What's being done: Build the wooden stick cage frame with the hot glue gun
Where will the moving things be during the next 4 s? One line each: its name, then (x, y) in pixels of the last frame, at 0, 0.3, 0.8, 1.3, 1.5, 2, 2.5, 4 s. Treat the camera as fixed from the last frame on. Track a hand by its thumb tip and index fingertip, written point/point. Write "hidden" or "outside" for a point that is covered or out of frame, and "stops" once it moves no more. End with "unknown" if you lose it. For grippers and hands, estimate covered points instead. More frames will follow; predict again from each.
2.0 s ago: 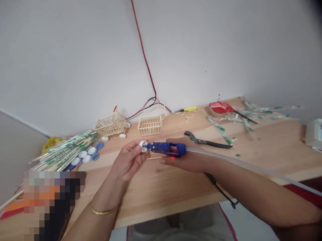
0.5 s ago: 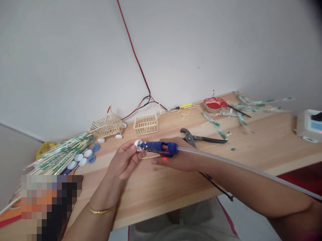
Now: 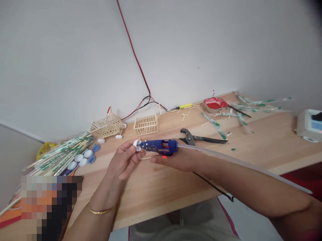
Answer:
blue hot glue gun: (159, 146) (159, 147) (160, 149) (160, 142) (161, 139) (162, 138) (165, 140) (158, 150)
white bottle cap: (137, 145) (137, 145) (140, 146) (138, 144) (139, 144) (120, 139) (133, 143) (139, 146)
left hand: (136, 148)/(140, 140) (136, 147)/(140, 140) (138, 147)/(143, 142) (140, 149)/(140, 139) (142, 151)/(136, 137) (119, 140)/(124, 136) (138, 147)/(133, 136) (139, 149)/(141, 140)
right hand: (151, 159)/(150, 152) (151, 159)/(152, 154) (154, 163)/(164, 158) (152, 152)/(159, 157) (156, 140)/(163, 154) (157, 146)/(163, 156) (157, 150)/(161, 153) (154, 161)/(166, 156)

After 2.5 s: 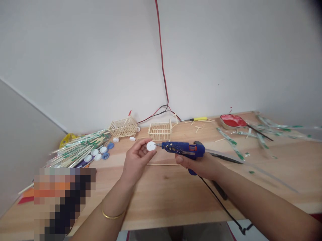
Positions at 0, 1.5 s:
blue hot glue gun: (183, 149) (174, 157)
left hand: (155, 150)/(151, 140) (154, 153)/(158, 144)
right hand: (175, 157)/(177, 160) (169, 167)/(181, 164)

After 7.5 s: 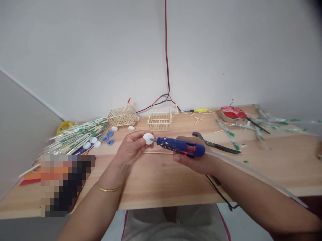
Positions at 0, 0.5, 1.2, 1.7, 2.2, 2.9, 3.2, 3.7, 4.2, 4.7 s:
blue hot glue gun: (180, 146) (179, 145) (178, 145) (177, 145) (175, 144) (175, 141) (174, 144) (174, 140) (177, 140) (179, 140)
left hand: (146, 141)/(151, 133) (147, 141)/(151, 133) (150, 141)/(152, 133) (150, 141)/(151, 133) (151, 142)/(150, 132) (149, 141)/(148, 131) (150, 140)/(150, 133) (150, 140)/(148, 131) (150, 140)/(150, 133) (148, 133)/(149, 135)
right hand: (172, 158)/(179, 156) (171, 157)/(180, 155) (169, 157)/(180, 154) (169, 157)/(179, 155) (167, 156)/(166, 149) (166, 150)/(164, 149) (166, 155)/(165, 148) (165, 149)/(172, 155) unknown

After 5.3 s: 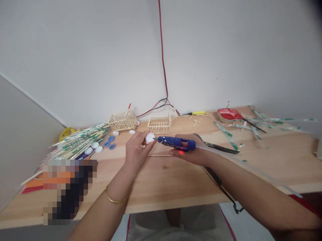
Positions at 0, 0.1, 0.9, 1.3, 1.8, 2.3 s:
right hand: (170, 152)/(177, 150) (169, 153)/(178, 151) (167, 153)/(176, 151) (166, 154)/(175, 152) (173, 139)/(176, 152) (173, 143)/(173, 148)

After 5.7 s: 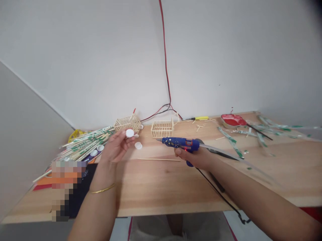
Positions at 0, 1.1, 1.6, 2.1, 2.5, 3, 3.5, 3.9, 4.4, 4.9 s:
white bottle cap: (130, 133) (153, 141) stops
left hand: (127, 132)/(130, 130) (151, 142)/(154, 137) (151, 142)/(154, 137) stops
right hand: (175, 151)/(177, 155) (171, 158)/(181, 158) (171, 158)/(180, 158) (171, 157)/(178, 158) (169, 156)/(169, 153) (169, 155)/(166, 148) (169, 154)/(168, 153) (169, 155)/(167, 150) (170, 150)/(175, 159) (169, 155)/(170, 155)

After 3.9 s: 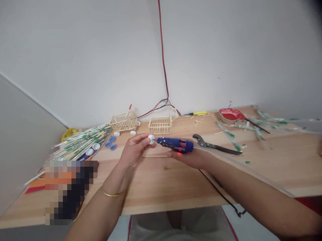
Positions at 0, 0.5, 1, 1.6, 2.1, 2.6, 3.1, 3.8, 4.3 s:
left hand: (151, 140)/(152, 135) (152, 141)/(151, 134) (151, 140)/(152, 135) (153, 141)/(152, 134) (153, 140)/(151, 133) (152, 141)/(147, 128) (155, 142)/(151, 132) (154, 144)/(155, 135) (156, 143)/(155, 134)
right hand: (167, 153)/(165, 147) (168, 147)/(173, 156) (167, 152)/(168, 152) (167, 147)/(173, 156) (171, 141)/(174, 153) (169, 148)/(171, 150) (167, 153)/(165, 144) (165, 154)/(170, 151) (172, 138)/(175, 154)

